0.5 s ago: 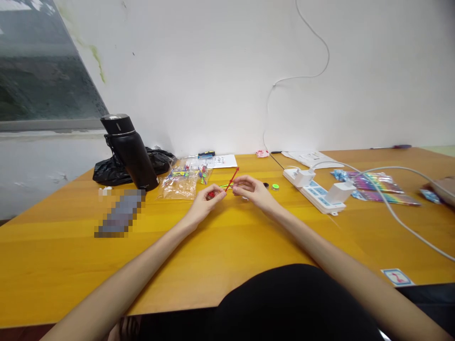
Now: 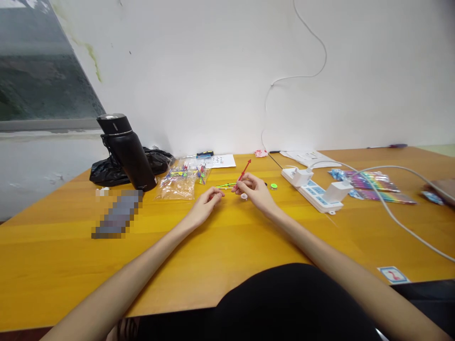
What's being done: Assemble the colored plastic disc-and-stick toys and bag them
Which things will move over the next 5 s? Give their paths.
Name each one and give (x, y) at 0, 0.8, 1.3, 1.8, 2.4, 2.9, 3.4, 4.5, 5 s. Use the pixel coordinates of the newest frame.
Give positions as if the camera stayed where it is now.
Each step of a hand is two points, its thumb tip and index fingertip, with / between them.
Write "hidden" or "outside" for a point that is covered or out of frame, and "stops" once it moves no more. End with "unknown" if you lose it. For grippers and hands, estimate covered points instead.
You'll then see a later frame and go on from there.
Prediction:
red plastic stick: (242, 174) (237, 169) (234, 175) (230, 186) (229, 187) stops
red plastic disc: (211, 197) (214, 200) hidden hidden hidden (220, 200) (227, 200) (242, 177) (241, 176)
left hand: (224, 194)/(224, 197) (224, 201)/(226, 202) (225, 202)/(228, 204) (226, 204)/(229, 206) (221, 202)/(226, 200) (224, 204)/(222, 194) (225, 206)/(225, 194) (225, 206)/(229, 203) (225, 206)/(229, 204)
right hand: (235, 182)/(239, 185) (238, 180)/(238, 180) (245, 180)/(242, 181) (243, 182)/(241, 184) (242, 182)/(238, 183) (226, 205)/(217, 196) (225, 205)/(228, 201) (242, 182)/(241, 177) (241, 181)/(237, 175)

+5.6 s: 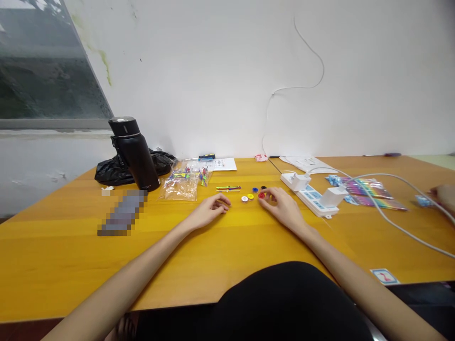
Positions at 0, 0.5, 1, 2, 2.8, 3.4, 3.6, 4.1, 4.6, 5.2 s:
green plastic disc: (274, 190) (274, 190) (274, 190) (274, 190) (274, 190) (274, 190) (274, 190) (274, 190) (274, 190) (258, 187)
left hand: (226, 208)/(230, 206) (226, 208)/(230, 206) (225, 208)/(230, 205) (218, 205)/(221, 208) stops
right hand: (262, 198)/(261, 195) (262, 199)/(261, 197) (264, 196)/(264, 192) (231, 208)/(240, 214) (232, 209)/(241, 214) (233, 209)/(241, 215) (233, 209)/(241, 215) (233, 210)/(240, 215) (233, 208)/(241, 214) (273, 186)/(271, 185)

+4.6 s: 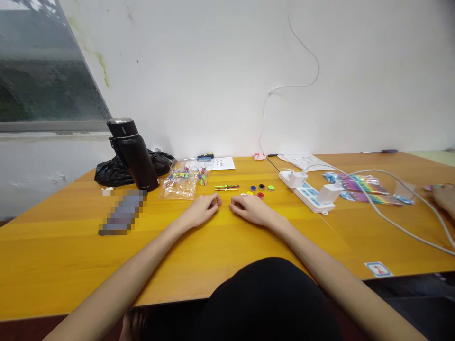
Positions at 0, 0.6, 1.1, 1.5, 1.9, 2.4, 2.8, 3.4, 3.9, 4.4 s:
green plastic disc: (271, 188) (256, 186) (242, 184) (227, 186) (213, 189) (214, 192) (217, 193) (221, 193) stops
green plastic stick: (225, 187) (225, 187) (225, 187) (225, 187) (225, 187) (223, 185) (222, 177) (219, 192) stops
left hand: (216, 205)/(221, 207) (216, 205)/(220, 207) (222, 199)/(224, 196) (226, 198)/(228, 197) (215, 189)/(214, 190) (216, 190)/(219, 188) (219, 192)/(221, 187) (223, 195)/(225, 189) stops
right hand: (231, 206)/(239, 212) (271, 184)/(268, 183) (243, 187)/(242, 183) (226, 202)/(224, 201) (235, 183)/(233, 185) (227, 185)/(226, 186) (226, 179)/(225, 179) (223, 197)/(223, 196) stops

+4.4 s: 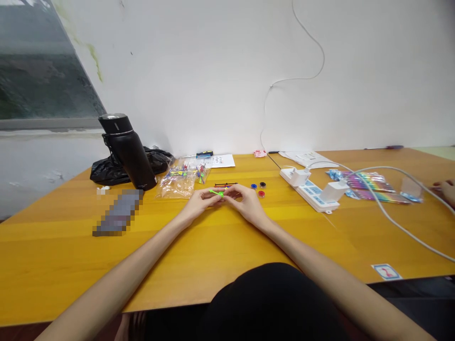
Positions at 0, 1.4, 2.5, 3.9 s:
green plastic disc: (221, 194) (221, 195) (216, 190) (218, 184)
green plastic stick: (219, 193) (219, 193) (215, 188) (218, 183)
left hand: (223, 197)/(225, 190) (225, 198)/(226, 192) (218, 188)/(223, 187) (218, 189)/(217, 183)
right hand: (224, 196)/(224, 196) (222, 199)/(220, 190) (217, 203)/(219, 209) (220, 199)/(221, 203)

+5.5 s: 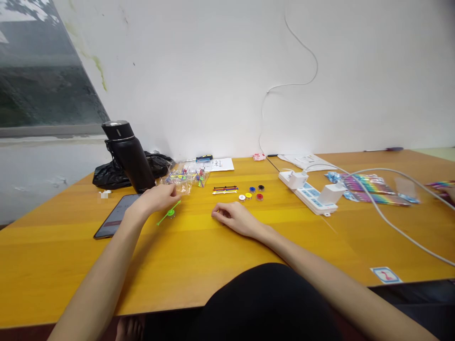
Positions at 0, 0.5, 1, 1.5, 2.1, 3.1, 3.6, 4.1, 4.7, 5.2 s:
white plastic disc: (242, 197) (242, 197) (223, 205) (223, 203) hidden (214, 192) (215, 191) (219, 193) stops
left hand: (180, 197)/(174, 199) (192, 193)/(186, 199) (194, 192)/(191, 196) (225, 208)/(227, 202) (225, 208)/(224, 207) (218, 194)/(215, 188) (219, 192)/(216, 187) (222, 196)/(220, 191) stops
right hand: (215, 214)/(215, 219) (240, 199)/(238, 195) (223, 208)/(220, 205) (224, 206)/(223, 202) (233, 201)/(225, 195) (229, 192)/(230, 191) (228, 189)/(231, 190) (221, 197)/(223, 196) (223, 196)/(223, 196) (223, 195)/(227, 191)

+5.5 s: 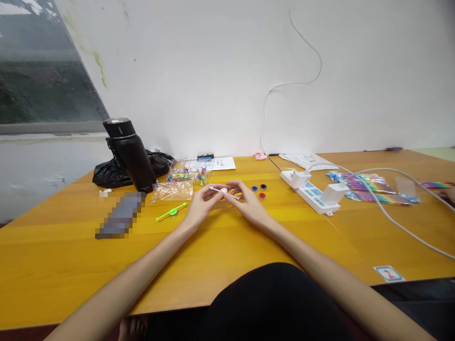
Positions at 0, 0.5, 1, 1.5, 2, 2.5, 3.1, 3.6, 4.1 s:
white plastic disc: (224, 190) (225, 193) (226, 194) (225, 195) (219, 190) (222, 184) (218, 192) (172, 196) hidden
white plastic stick: (223, 191) (222, 192) (223, 193) (222, 192) (218, 189) (222, 184) (217, 191) (170, 199) hidden
left hand: (226, 193)/(226, 189) (227, 194)/(230, 189) (228, 195)/(230, 190) (225, 193)/(230, 191) (218, 187)/(222, 187) (217, 186)/(221, 183) (222, 191)/(220, 189) (179, 197)/(176, 200) (186, 193)/(184, 192)
right hand: (226, 194)/(226, 187) (226, 195)/(219, 190) (226, 196)/(221, 192) (225, 195)/(220, 192) (221, 202)/(221, 209) (223, 199)/(221, 206) (220, 205)/(221, 213) (221, 209)/(220, 216) (227, 203)/(225, 207)

